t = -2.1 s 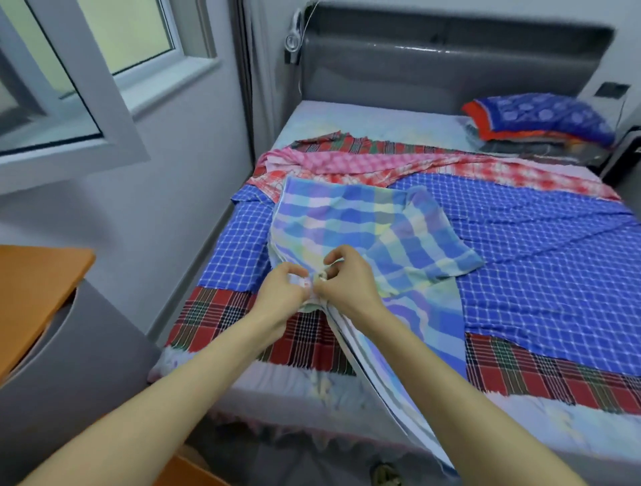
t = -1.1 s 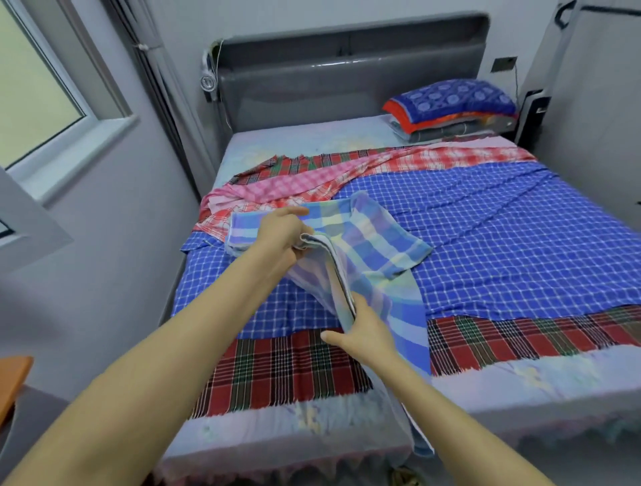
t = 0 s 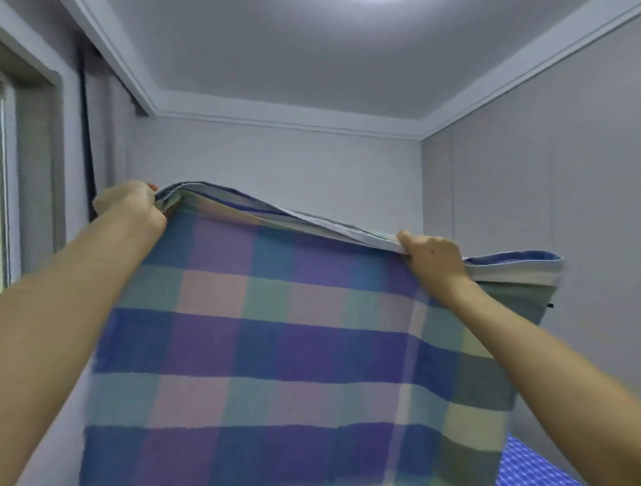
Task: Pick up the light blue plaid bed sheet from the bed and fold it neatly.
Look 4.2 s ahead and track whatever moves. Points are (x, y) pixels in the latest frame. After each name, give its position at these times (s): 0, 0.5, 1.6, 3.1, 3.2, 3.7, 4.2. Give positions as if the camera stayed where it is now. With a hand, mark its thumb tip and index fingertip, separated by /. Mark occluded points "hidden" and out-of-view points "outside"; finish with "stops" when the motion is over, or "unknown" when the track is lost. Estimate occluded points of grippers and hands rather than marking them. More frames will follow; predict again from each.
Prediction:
light blue plaid bed sheet: (301, 351) (309, 343) outside outside outside outside outside
left hand: (143, 198)/(147, 184) (208, 231)/(210, 233) outside outside outside outside outside
right hand: (414, 250)/(410, 246) (393, 295)/(400, 294) outside outside outside (270, 470)/(271, 460) (281, 469)/(280, 468)

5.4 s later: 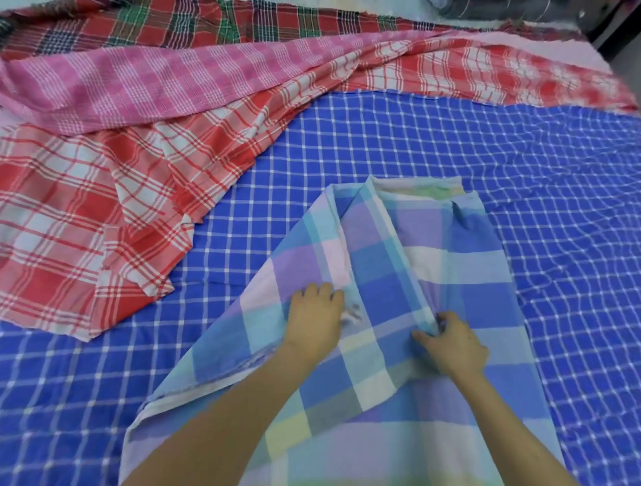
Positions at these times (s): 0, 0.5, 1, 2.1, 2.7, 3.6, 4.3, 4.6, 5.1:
light blue plaid bed sheet: (371, 351) (338, 326) (344, 304) (332, 299) (328, 289) (322, 307) (319, 322) (330, 317) (316, 314)
left hand: (339, 341)/(328, 315) (206, 153)/(198, 166) (119, 121)/(129, 134) (393, 181)/(382, 181) (409, 173)/(397, 181) (367, 186)/(351, 198) (224, 176)/(212, 185) (221, 196)/(209, 196) (176, 159)/(159, 170)
right hand: (412, 331)/(434, 323) (325, 200)/(345, 208) (188, 156)/(171, 139) (488, 198)/(486, 197) (478, 163)/(486, 169) (488, 197)/(482, 200) (477, 207)/(480, 210) (486, 208)/(486, 210) (493, 193)/(492, 187)

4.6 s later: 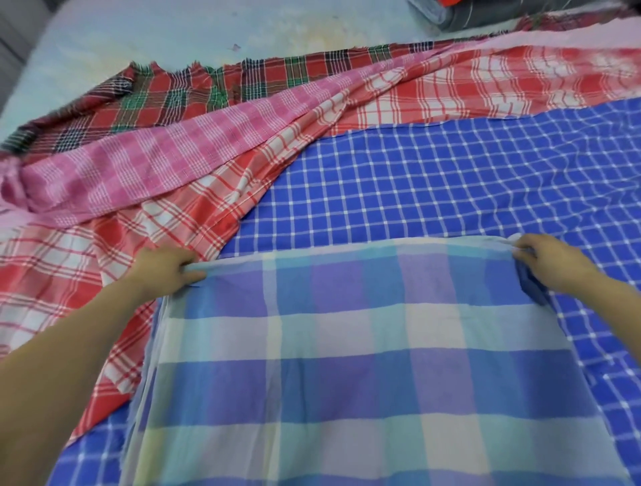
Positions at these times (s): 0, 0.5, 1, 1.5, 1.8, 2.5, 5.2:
light blue plaid bed sheet: (361, 366) (338, 365) (340, 396) (340, 396) (340, 396) outside hidden
left hand: (204, 270)/(191, 273) (153, 241)/(135, 257) (322, 346)/(323, 315) (233, 299)/(223, 275) outside outside unknown
right hand: (516, 250)/(518, 250) (521, 231)/(519, 223) (401, 316)/(391, 284) (481, 316)/(491, 284) outside outside unknown

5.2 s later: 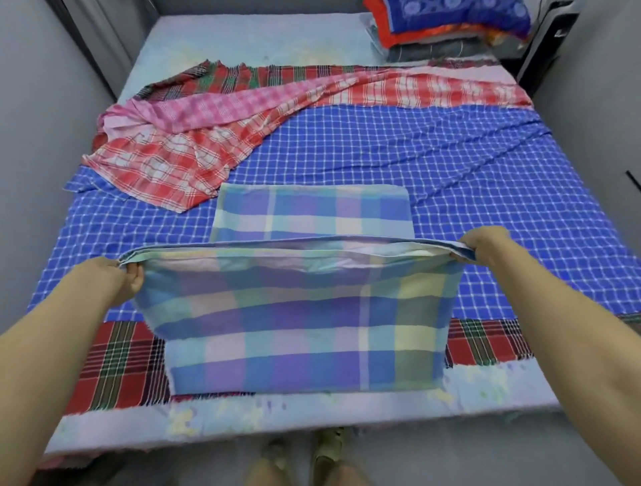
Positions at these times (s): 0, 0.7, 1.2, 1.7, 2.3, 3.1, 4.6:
light blue plaid bed sheet: hidden (309, 260) (309, 242) (308, 266) (308, 263) (275, 264) (266, 251)

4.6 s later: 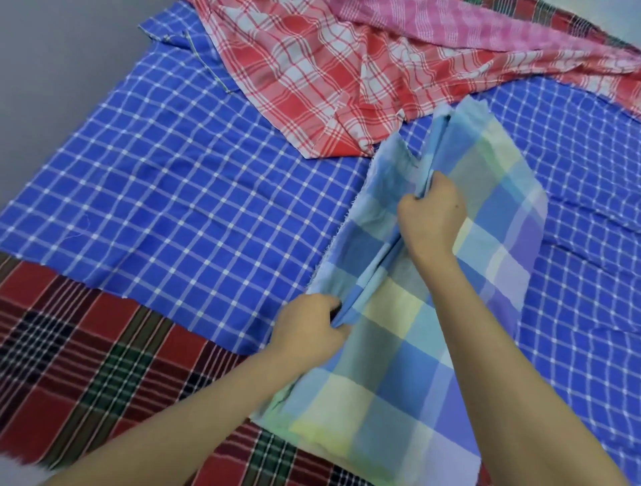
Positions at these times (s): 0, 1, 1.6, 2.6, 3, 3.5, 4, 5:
light blue plaid bed sheet: (421, 301) (394, 294) (414, 315) outside (364, 458) (353, 423) (373, 425) outside
left hand: (345, 314)/(322, 323) (275, 378)/(259, 388) (285, 381)/(273, 386) outside (359, 366)/(317, 337) (336, 286)/(310, 294) (298, 362)/(269, 403) outside
right hand: (422, 201)/(424, 197) (422, 455)/(435, 445) outside/(483, 481) outside (510, 408)/(492, 446) (476, 360)/(472, 375) (473, 430)/(459, 431) (67, 388)/(161, 364)

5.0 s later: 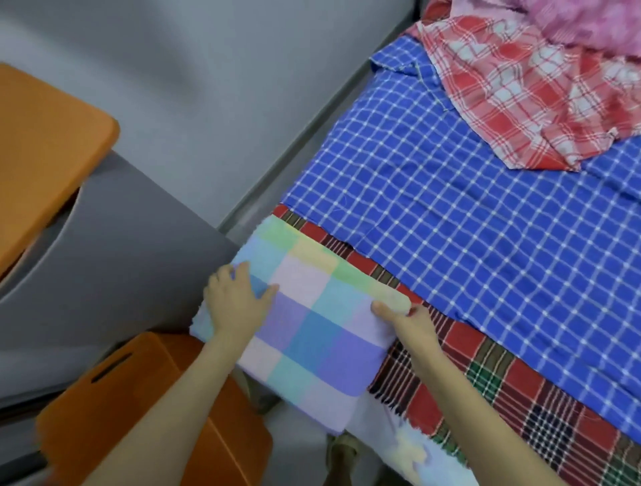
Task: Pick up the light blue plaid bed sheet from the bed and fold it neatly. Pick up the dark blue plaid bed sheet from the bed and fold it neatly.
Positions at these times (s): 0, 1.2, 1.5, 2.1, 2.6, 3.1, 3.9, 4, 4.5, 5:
light blue plaid bed sheet: (306, 321) (221, 345) (220, 344) (286, 318) (299, 312) (300, 316) hidden hidden hidden hidden
red and green tartan sheet: (491, 386) (418, 350) (423, 346) (440, 302) (458, 153) stops
red and white plaid sheet: (536, 95) (536, 95) (536, 95) (536, 95) (536, 95) (536, 95) (542, 96) (537, 95) (618, 33) (587, 23)
left hand: (272, 288)/(243, 271) (221, 319)/(201, 299) (218, 311)/(199, 293) (343, 272)/(316, 269) (243, 296)/(206, 296) (294, 255)/(272, 225) (531, 148)/(522, 155) (530, 150)/(528, 149) outside (392, 152)/(358, 150)
right hand: (366, 301)/(389, 307) (317, 316)/(316, 310) (294, 309)/(293, 303) (444, 204)/(447, 208) (383, 285)/(390, 314) (462, 264)/(493, 252) (551, 255)/(574, 219) (549, 255)/(573, 220) (569, 244)/(587, 217) (493, 199)/(503, 181)

